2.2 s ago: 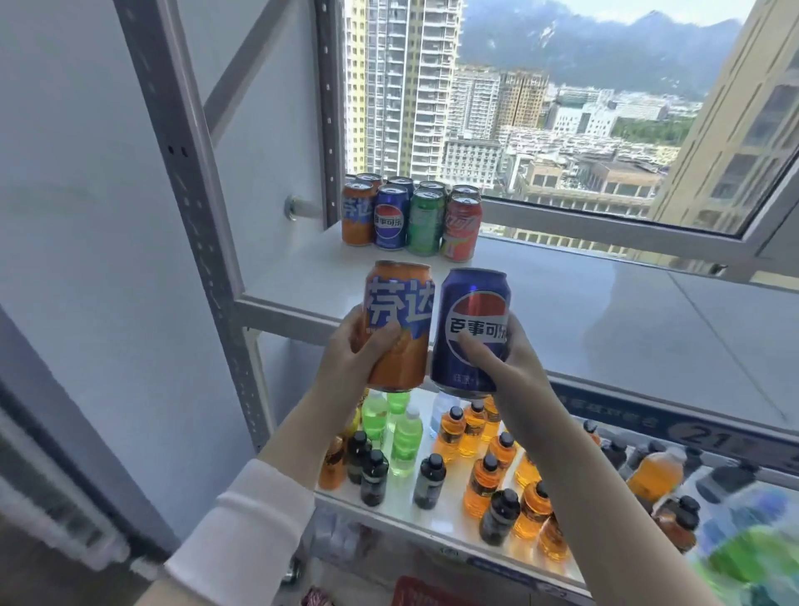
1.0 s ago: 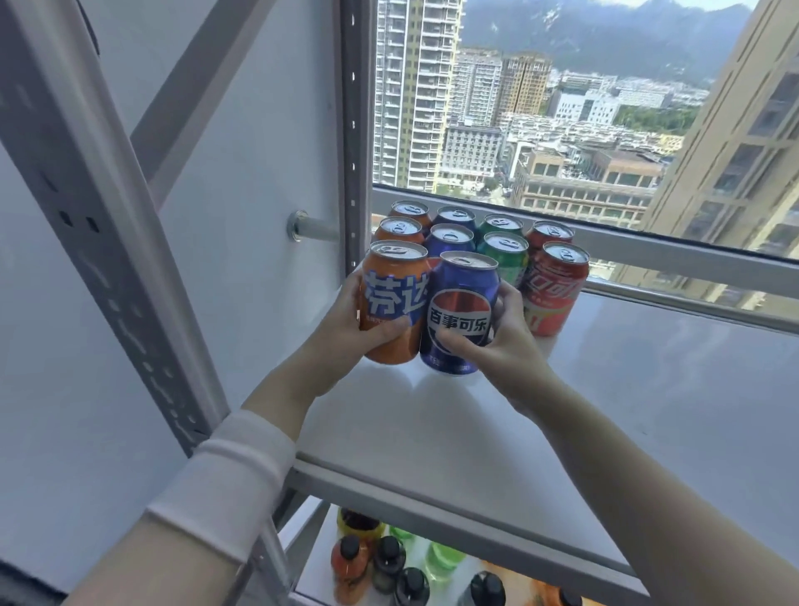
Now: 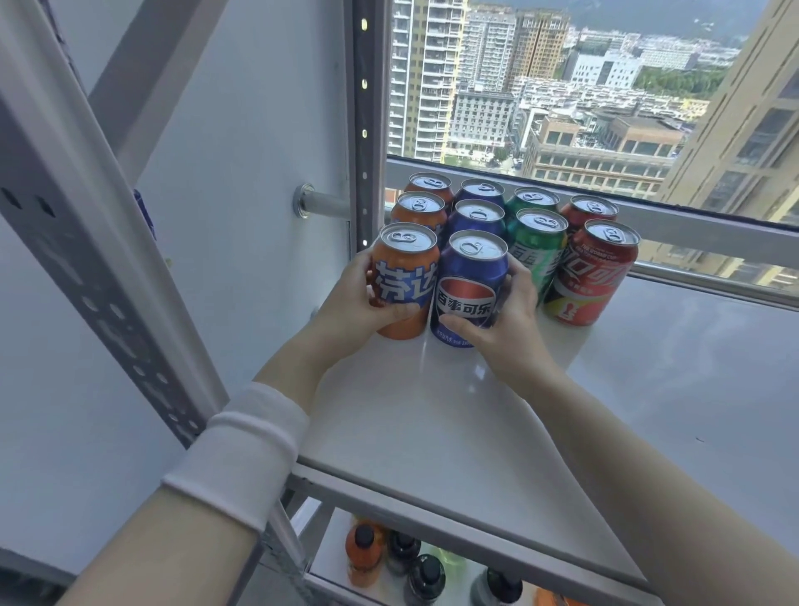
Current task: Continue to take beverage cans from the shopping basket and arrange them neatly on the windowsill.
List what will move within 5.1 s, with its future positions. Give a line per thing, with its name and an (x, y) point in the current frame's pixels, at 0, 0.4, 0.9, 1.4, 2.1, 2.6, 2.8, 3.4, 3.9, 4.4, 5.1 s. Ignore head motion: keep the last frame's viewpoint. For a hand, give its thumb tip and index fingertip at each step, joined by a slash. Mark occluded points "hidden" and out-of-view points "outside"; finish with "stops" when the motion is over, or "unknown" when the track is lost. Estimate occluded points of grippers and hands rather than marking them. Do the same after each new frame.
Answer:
left hand: (414, 306)/(395, 247) (419, 297)/(398, 242) (418, 296)/(398, 242) (421, 293)/(400, 241) (420, 301)/(402, 245) (422, 320)/(354, 256) (438, 362)/(378, 288) outside outside outside outside
right hand: (439, 319)/(491, 254) (442, 313)/(491, 256) (443, 314)/(492, 254) (441, 311)/(490, 253) (438, 308)/(492, 253) (463, 342)/(529, 281) (502, 395)/(565, 325) outside outside outside outside

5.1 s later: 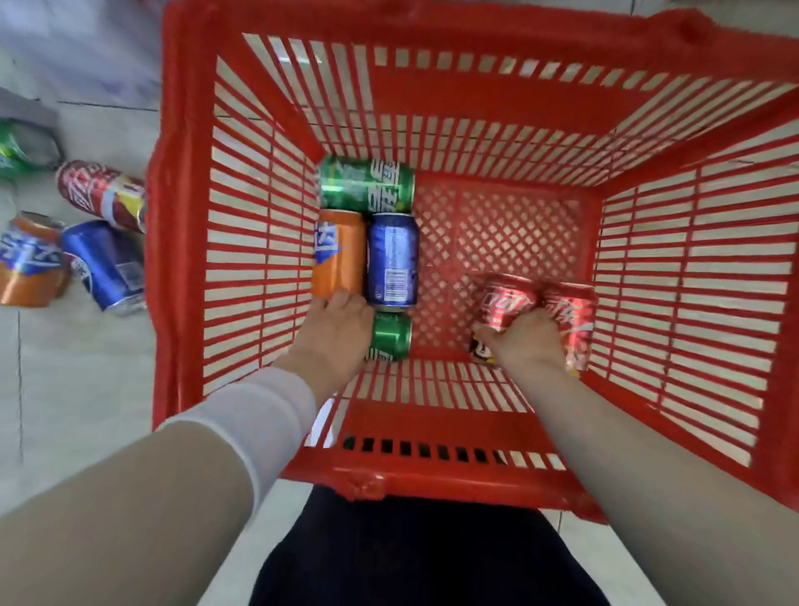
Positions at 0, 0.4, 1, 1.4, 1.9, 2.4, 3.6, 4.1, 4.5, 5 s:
green Sprite can: (381, 335) (387, 336) (415, 380) hidden hidden hidden hidden hidden hidden hidden
red Coca-Cola can with yellow-black pattern: (502, 317) (500, 318) (583, 404) hidden hidden hidden hidden hidden hidden hidden
left hand: (370, 347)/(372, 303) (377, 330)/(382, 295) (443, 413)/(411, 345) unknown
right hand: (474, 319)/(534, 316) (467, 323)/(533, 313) (518, 422)/(567, 370) unknown

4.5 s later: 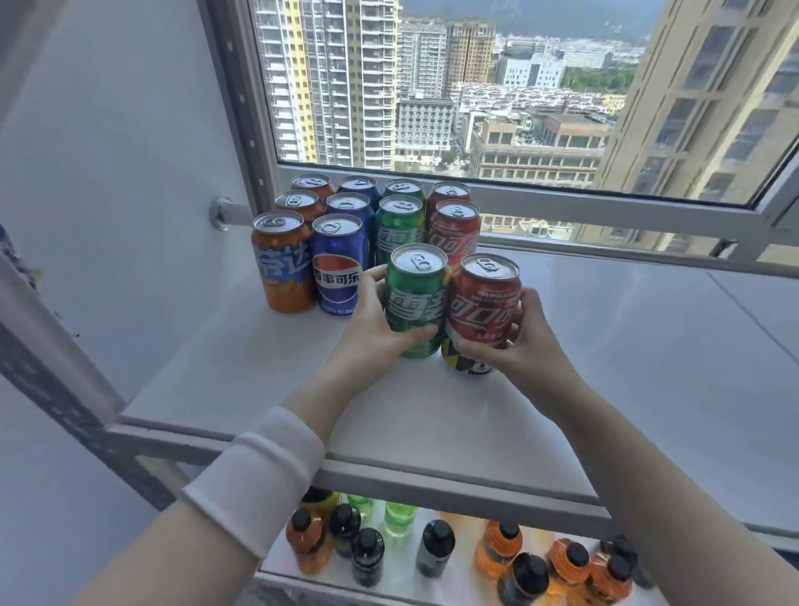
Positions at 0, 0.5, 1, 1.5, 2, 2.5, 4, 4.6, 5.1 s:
green Sprite can: (416, 300) (414, 298) (413, 297) (400, 278) (398, 271) (398, 270) (397, 278) stops
red Coca-Cola can with yellow-black pattern: (481, 312) (478, 311) (474, 304) (458, 282) (453, 276) (451, 274) (452, 281) stops
left hand: (431, 330)/(398, 272) (440, 312)/(400, 233) (424, 296)/(424, 227) (413, 277)/(405, 213) (409, 269)/(401, 209) (408, 269)/(401, 210) (568, 506)/(562, 409) outside outside
right hand: (455, 345)/(489, 296) (455, 331)/(492, 266) (470, 289)/(485, 246) (452, 269)/(467, 229) (448, 261)/(464, 223) (448, 260)/(465, 224) (621, 535)/(659, 445) outside outside

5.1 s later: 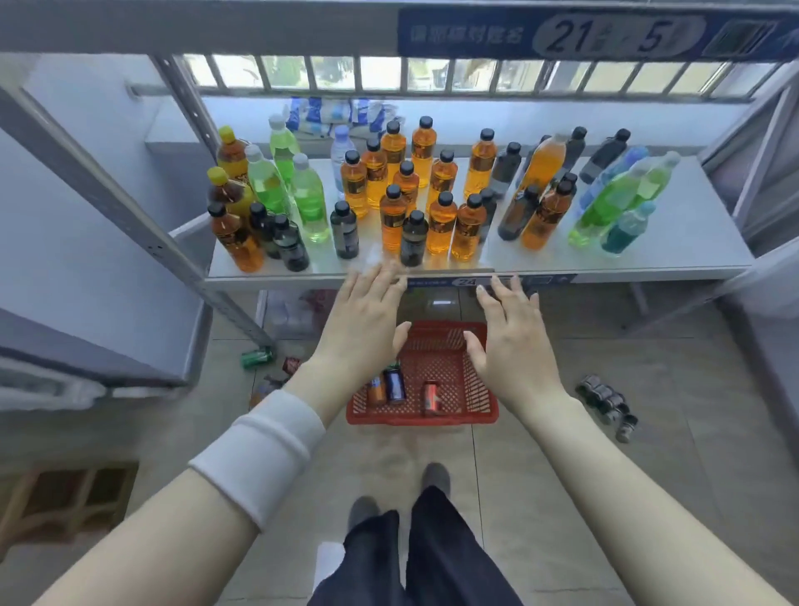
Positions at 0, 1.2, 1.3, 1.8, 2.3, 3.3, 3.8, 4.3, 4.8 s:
blue Pepsi can: (395, 384) (397, 379) (397, 379) (406, 385) (417, 367) (384, 248) (154, 78) outside outside
red Coca-Cola can: (432, 397) (431, 395) (432, 396) (431, 396) (446, 377) (441, 248) (245, 72) outside outside
left hand: (413, 315)/(406, 264) (404, 389)/(392, 384) (403, 388)/(389, 383) (415, 390)/(396, 381) (417, 366)/(419, 369) (384, 236)/(374, 238) (158, 53)/(193, 74) outside outside
right hand: (469, 337)/(485, 292) (431, 397)/(438, 399) (429, 396)/(435, 398) (425, 400)/(429, 394) (433, 377)/(437, 375) (423, 259)/(437, 224) (192, 78)/(270, 45) outside outside

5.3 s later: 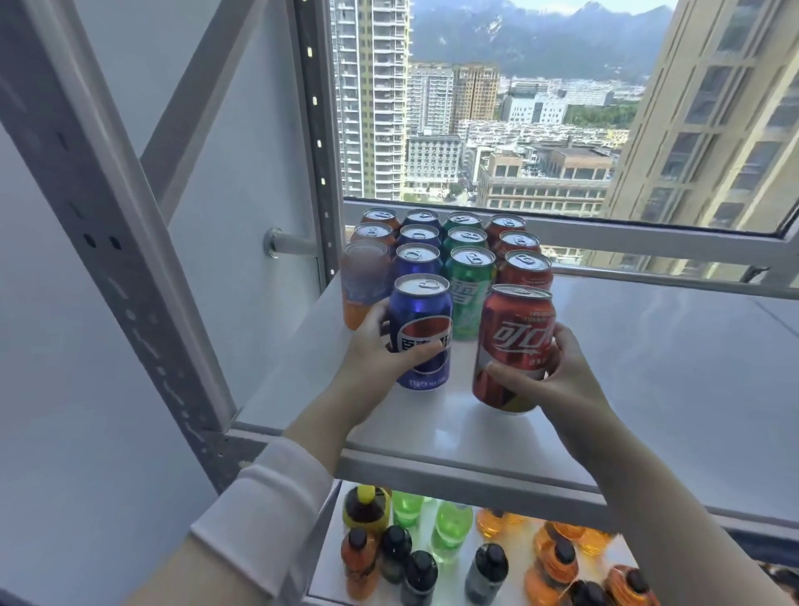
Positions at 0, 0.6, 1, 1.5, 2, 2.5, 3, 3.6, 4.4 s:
blue Pepsi can: (419, 332) (415, 323) (413, 321) stops
red Coca-Cola can: (513, 347) (535, 344) (537, 337) (534, 331) (532, 329) (532, 330) (524, 331) stops
left hand: (441, 342)/(416, 298) (433, 336)/(414, 292) (430, 336)/(417, 290) (429, 333)/(413, 286) (425, 333)/(412, 287) (423, 336)/(406, 292) (440, 384)/(389, 329) outside outside
right hand: (488, 371)/(516, 323) (509, 373)/(545, 313) (511, 368)/(548, 311) (507, 360)/(543, 301) (508, 356)/(555, 299) (506, 355)/(556, 297) (582, 425)/(639, 356) outside outside

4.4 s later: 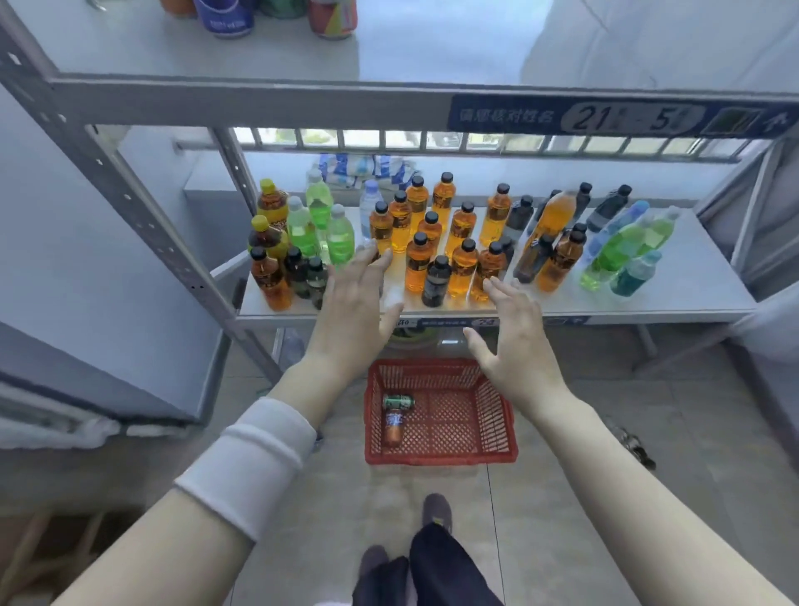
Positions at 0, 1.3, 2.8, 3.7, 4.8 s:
orange Fanta can: (393, 427) (394, 418) (409, 380) (214, 248) outside
green Sprite can: (398, 402) (399, 402) (463, 354) (331, 254) outside
left hand: (398, 300)/(384, 248) (402, 425)/(385, 418) (421, 389)/(396, 375) (279, 263)/(255, 238) outside
right hand: (465, 325)/(486, 278) (409, 412)/(413, 394) (473, 356)/(471, 333) (336, 232)/(340, 201) outside

